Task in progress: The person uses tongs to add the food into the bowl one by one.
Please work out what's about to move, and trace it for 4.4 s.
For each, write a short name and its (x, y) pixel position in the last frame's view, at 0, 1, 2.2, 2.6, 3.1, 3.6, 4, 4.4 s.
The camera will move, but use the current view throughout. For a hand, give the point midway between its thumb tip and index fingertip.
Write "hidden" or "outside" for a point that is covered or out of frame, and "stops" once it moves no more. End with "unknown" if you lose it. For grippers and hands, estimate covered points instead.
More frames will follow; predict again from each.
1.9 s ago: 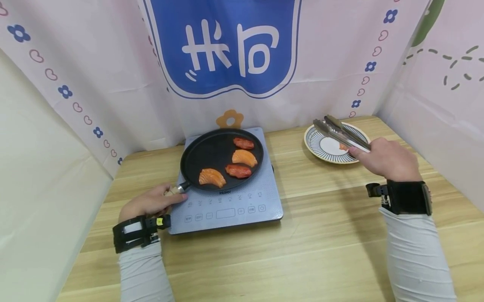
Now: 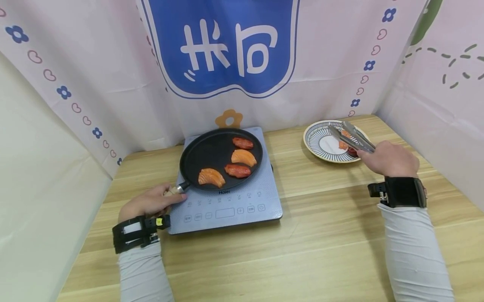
metal tongs: (354, 139) (358, 143) (349, 144) (345, 143) (343, 143) (342, 142) stops
orange salmon piece: (344, 139) (344, 139) (337, 135) (331, 132) (327, 132) (326, 131) stops
right hand: (361, 156) (363, 160) (356, 162) (354, 159) (352, 159) (350, 158) stops

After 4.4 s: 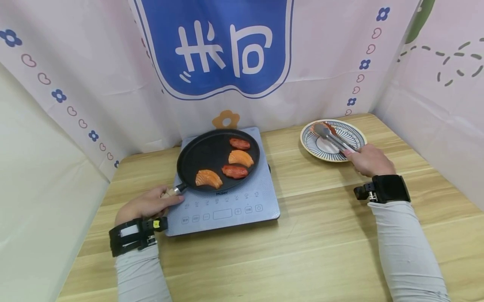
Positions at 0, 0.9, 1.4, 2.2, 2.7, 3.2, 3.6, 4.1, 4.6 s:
metal tongs: (336, 140) (334, 138) (332, 138) (329, 136) (327, 135) (324, 135) (321, 135) (318, 134) (314, 135)
orange salmon piece: (318, 128) (316, 126) (314, 126) (309, 124) (307, 122) (304, 122) (301, 121) (298, 121) (292, 122)
right hand: (344, 157) (341, 158) (339, 158) (336, 156) (335, 156) (334, 156) (332, 156) (330, 156) (326, 156)

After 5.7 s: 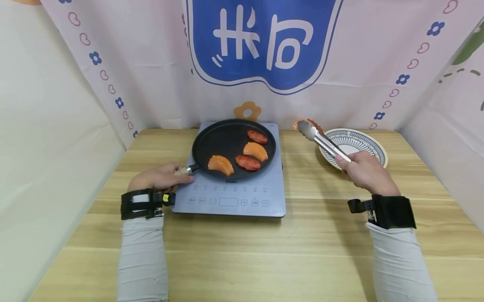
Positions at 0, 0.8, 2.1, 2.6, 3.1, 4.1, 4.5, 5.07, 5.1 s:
metal tongs: (324, 142) (312, 140) (283, 140) (272, 144) (266, 147) (254, 153) (252, 153) stops
orange salmon piece: (302, 125) (289, 123) (258, 125) (249, 129) (243, 133) (231, 141) (229, 143) stops
right hand: (332, 165) (323, 162) (295, 161) (285, 165) (280, 167) (268, 170) (265, 169) stops

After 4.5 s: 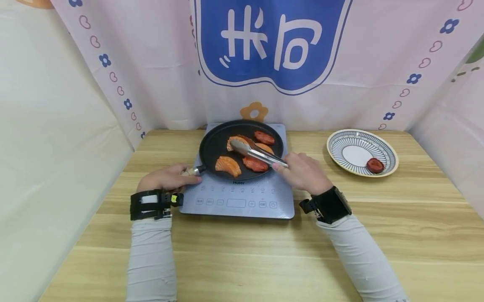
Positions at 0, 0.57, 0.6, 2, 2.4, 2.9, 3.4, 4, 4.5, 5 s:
metal tongs: (259, 154) (257, 155) (257, 155) (260, 151) (265, 150) (271, 152) (280, 153) (295, 152) (308, 150) (325, 148)
right hand: (272, 170) (271, 171) (270, 171) (274, 170) (278, 170) (285, 173) (294, 173) (310, 174) (321, 173) (336, 171)

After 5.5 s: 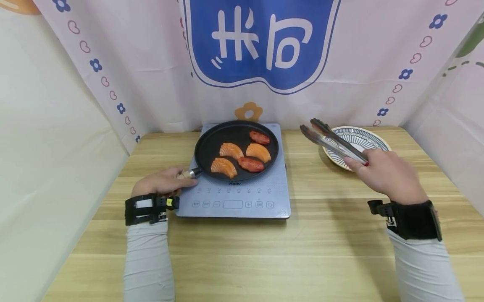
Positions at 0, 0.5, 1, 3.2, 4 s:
metal tongs: (335, 143) (348, 144) (356, 144) (387, 169) (378, 166)
right hand: (347, 164) (361, 165) (368, 166) (401, 189) (388, 188)

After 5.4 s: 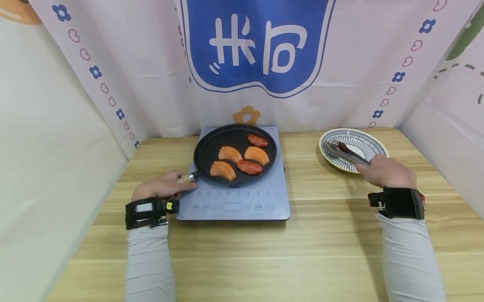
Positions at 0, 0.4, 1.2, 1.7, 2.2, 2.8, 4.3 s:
metal tongs: (348, 155) (346, 152) (342, 149) (338, 147) (334, 146) (327, 146) (302, 141)
red chicken wing: (342, 148) (339, 143) (334, 140) (330, 138) (325, 136) (318, 135) (291, 129)
right hand: (358, 168) (356, 163) (352, 164) (347, 163) (343, 164) (337, 163) (310, 159)

